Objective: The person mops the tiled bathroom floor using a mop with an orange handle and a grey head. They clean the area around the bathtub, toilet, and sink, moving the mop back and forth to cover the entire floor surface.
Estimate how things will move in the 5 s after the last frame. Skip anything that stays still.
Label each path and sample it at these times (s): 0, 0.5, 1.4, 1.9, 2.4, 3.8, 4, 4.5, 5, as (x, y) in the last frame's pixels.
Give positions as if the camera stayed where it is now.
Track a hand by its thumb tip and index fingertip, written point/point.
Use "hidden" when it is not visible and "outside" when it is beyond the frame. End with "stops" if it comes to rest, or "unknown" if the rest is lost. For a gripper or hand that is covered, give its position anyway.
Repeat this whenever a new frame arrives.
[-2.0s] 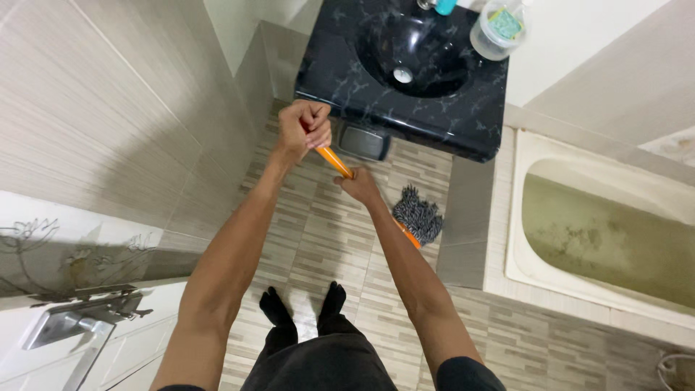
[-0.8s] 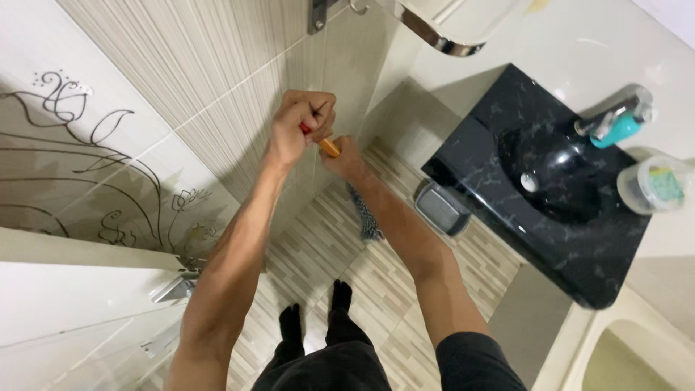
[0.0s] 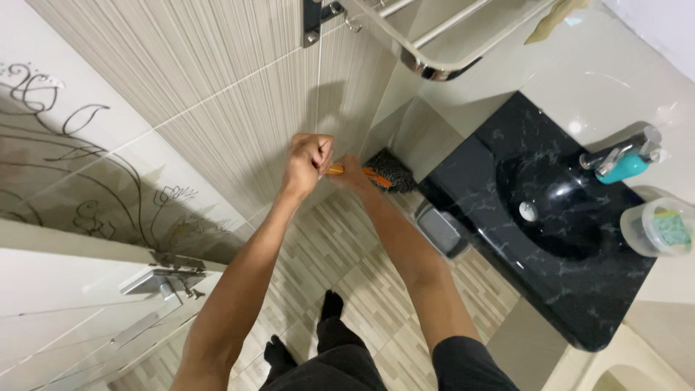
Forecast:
mop with orange handle and grey head: (338, 169) (292, 194) (412, 193) (377, 189) (354, 206) (359, 179) (360, 195) (394, 224) (486, 309)
left hand: (317, 154)/(312, 164) (256, 152)/(248, 170) (398, 204)/(389, 211) (367, 186)/(358, 195) (359, 186)/(343, 195) (343, 171)/(330, 178) (343, 193)/(330, 197) (408, 216)/(392, 221) (549, 320)/(521, 318)
right hand: (326, 175)/(331, 174) (289, 194)/(301, 189) (384, 199)/(399, 193) (356, 188)/(363, 184) (333, 194)/(334, 188) (345, 173)/(352, 173) (344, 187)/(353, 186) (381, 204)/(391, 206) (466, 264)/(479, 254)

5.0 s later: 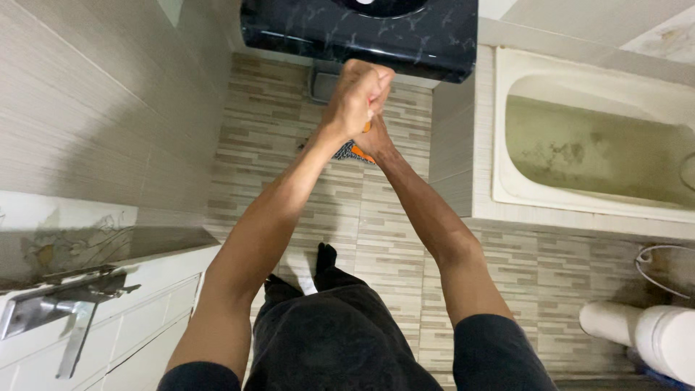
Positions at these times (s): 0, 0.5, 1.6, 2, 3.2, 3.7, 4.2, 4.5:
mop with orange handle and grey head: (366, 129) (383, 139) (82, 54) (242, 98) (162, 85) (178, 103) (353, 148) (392, 172)
left hand: (374, 81)/(360, 100) (385, 97)/(373, 117) outside outside outside outside (347, 10)/(324, 59) (373, 88)/(364, 117)
right hand: (341, 117)/(345, 101) (376, 137)/(380, 139) (103, 77)/(133, 98) (250, 109)/(260, 125) (172, 107)/(189, 122) (183, 114)/(198, 131) (346, 152)/(355, 157) (381, 170)/(386, 175)

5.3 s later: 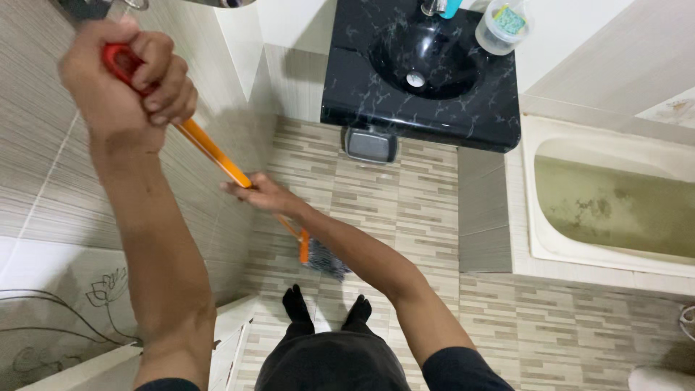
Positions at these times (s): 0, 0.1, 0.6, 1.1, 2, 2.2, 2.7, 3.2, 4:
mop with orange handle and grey head: (243, 181) (212, 181) (297, 187) (452, 232) (272, 197) (187, 192) (268, 218) (443, 262) (411, 235)
left hand: (118, 20)/(126, 92) (85, 9)/(86, 87) (270, 56)/(251, 113) (481, 173)/(455, 194) (133, 75)/(166, 130) outside/(37, 121) (270, 114)/(253, 168) (593, 202)/(539, 241) (403, 169)/(376, 186)
right hand: (221, 186)/(234, 198) (188, 187)/(209, 200) (281, 191)/(286, 195) (431, 228)/(434, 232) (270, 198)/(274, 199) (179, 182)/(188, 198) (253, 214)/(260, 218) (400, 249)/(402, 252) (398, 232)/(404, 232)

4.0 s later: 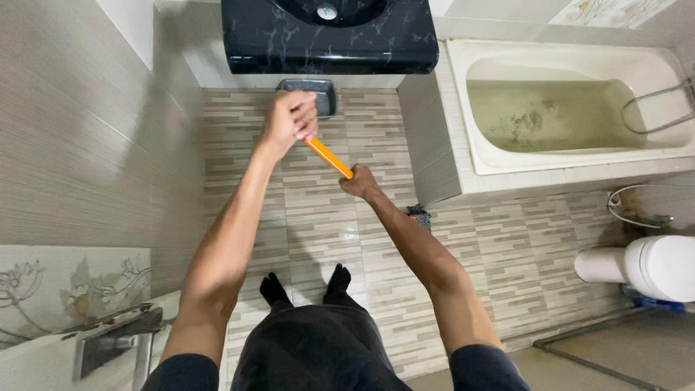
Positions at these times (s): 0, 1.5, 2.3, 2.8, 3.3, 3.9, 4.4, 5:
mop with orange handle and grey head: (347, 174) (369, 209) (369, 234) (235, 299) (205, 330) (393, 320) (456, 307) (370, 319)
left hand: (309, 94)/(288, 118) (397, 127)/(370, 157) (346, 173)/(325, 198) (165, 251)/(138, 298) (223, 316)/(191, 358) (501, 318)/(453, 340) (480, 305)/(461, 321) (336, 312)/(319, 338)
right hand: (343, 181)/(350, 182) (347, 203)/(356, 210) (359, 228)/(368, 224) (230, 273)/(251, 281) (203, 295)/(198, 285) (355, 289)/(370, 296) (434, 294)/(440, 289) (357, 300)/(366, 293)

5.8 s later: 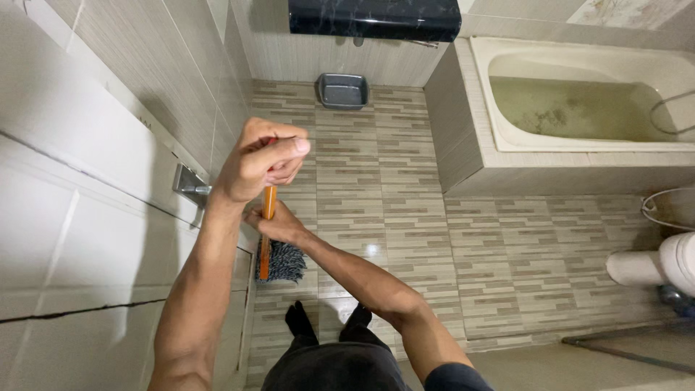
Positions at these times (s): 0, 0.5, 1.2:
mop with orange handle and grey head: (268, 213) (393, 227) (484, 249)
left hand: (305, 148)/(278, 175) (480, 183)/(445, 190) (499, 224)/(481, 229)
right hand: (252, 222)/(251, 225) (358, 227)/(371, 233) (459, 251)/(465, 245)

